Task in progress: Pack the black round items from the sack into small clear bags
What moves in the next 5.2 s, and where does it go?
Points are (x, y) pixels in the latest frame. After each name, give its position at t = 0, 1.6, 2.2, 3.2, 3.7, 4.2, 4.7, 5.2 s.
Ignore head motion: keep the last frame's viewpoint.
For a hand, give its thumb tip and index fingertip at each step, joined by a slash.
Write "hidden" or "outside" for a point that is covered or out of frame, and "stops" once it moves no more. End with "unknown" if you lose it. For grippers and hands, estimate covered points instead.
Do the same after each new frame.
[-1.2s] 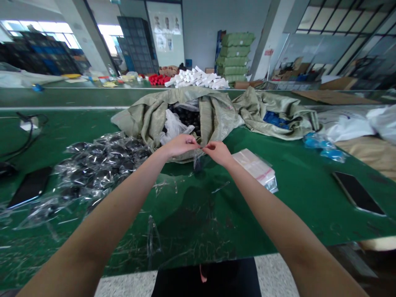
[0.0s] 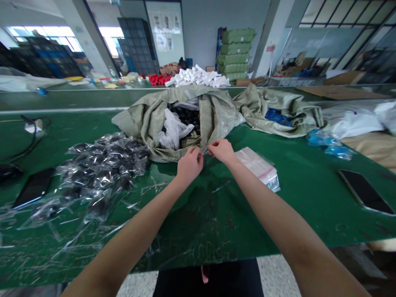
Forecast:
left hand: (202, 155)/(202, 156) (188, 150)/(189, 152) (205, 150)/(207, 148) (208, 147)/(206, 148) (210, 150)/(211, 150) stops

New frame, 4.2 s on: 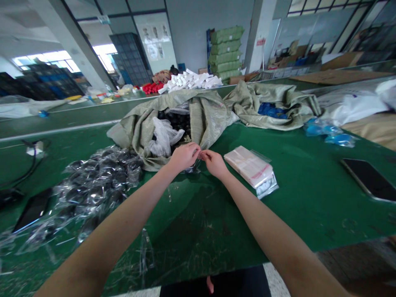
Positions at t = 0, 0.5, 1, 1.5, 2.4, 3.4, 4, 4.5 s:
left hand: (199, 151)/(199, 152) (201, 154)/(202, 153) (201, 151)/(201, 153) (202, 151)/(202, 152) (201, 151)/(202, 153) (201, 153)/(204, 152) (195, 143)/(197, 145) (167, 139)/(165, 143)
right hand: (203, 154)/(198, 157) (203, 154)/(199, 157) (203, 154)/(199, 158) (203, 153)/(200, 157) (204, 154)/(200, 157) (204, 154)/(199, 156) (207, 154)/(203, 156) (209, 152)/(206, 154)

